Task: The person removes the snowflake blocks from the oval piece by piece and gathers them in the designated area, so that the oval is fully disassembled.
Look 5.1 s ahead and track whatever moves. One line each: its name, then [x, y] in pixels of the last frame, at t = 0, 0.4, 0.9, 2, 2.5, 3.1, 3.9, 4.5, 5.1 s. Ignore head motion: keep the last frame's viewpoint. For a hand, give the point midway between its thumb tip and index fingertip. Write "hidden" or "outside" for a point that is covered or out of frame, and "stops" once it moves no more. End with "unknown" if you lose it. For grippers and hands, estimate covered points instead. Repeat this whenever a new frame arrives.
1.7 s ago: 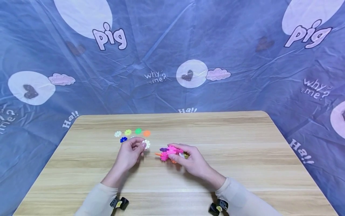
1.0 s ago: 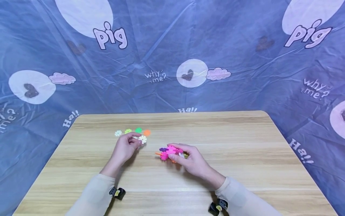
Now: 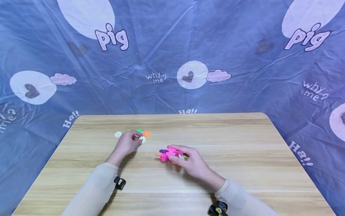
purple snowflake block: [163, 151] [163, 151] [163, 152] [164, 150] [164, 149] [164, 147] [163, 147] [163, 147] [159, 145]
left hand: [144, 140] [144, 140] [143, 140] [162, 151] [164, 152] [166, 151] [169, 150] [168, 150] [165, 148]

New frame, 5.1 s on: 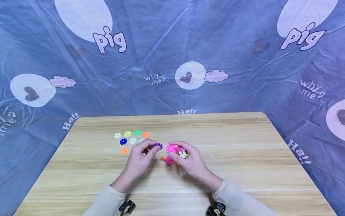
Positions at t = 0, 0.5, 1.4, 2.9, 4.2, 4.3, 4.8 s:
purple snowflake block: [158, 145] [156, 141] [152, 132] [154, 134] stops
left hand: [163, 148] [158, 141] [153, 133] [156, 134] [158, 139] [159, 141] [160, 146]

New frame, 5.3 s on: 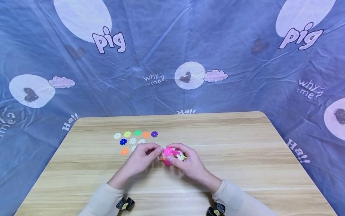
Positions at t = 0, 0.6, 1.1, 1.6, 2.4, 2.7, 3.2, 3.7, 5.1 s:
pink snowflake block: [168, 152] [165, 154] [162, 151] [162, 153] [160, 154] [159, 154] [158, 153] [155, 148] [150, 140]
pink snowflake block: [176, 152] [172, 154] [168, 151] [166, 152] stops
white snowflake block: [180, 156] [177, 156] [173, 154] stops
left hand: [166, 153] [166, 154] [162, 152] [166, 152] [164, 156] [164, 156] [162, 155] [157, 151] [151, 141]

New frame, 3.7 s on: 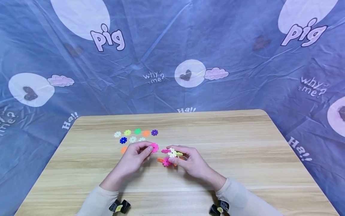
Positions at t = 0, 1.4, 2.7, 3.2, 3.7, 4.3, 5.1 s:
pink snowflake block: [154, 148] [150, 139] stops
left hand: [157, 150] [151, 140] [150, 141] [150, 141] [159, 148] [169, 155] [166, 155]

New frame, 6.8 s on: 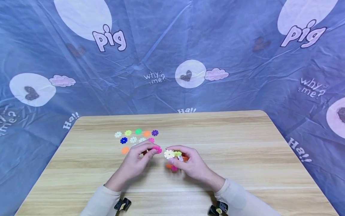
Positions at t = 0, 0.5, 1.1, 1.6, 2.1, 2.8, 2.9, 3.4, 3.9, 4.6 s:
pink snowflake block: [157, 149] [153, 146] [147, 144] [146, 146] stops
left hand: [160, 152] [154, 146] [147, 143] [145, 146] [146, 148] [145, 146] [144, 145] [143, 146] [153, 152] [164, 156]

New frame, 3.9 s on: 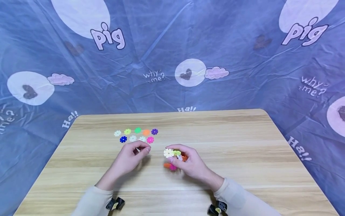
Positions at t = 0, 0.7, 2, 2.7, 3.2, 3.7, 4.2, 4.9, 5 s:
white snowflake block: [168, 153] [167, 153] [160, 153] [158, 154] [156, 155] [154, 153] [144, 154] [137, 153] [135, 154]
left hand: [152, 151] [163, 155] [162, 155] [163, 157] [162, 157] [157, 155] [145, 156] [136, 155] [134, 156]

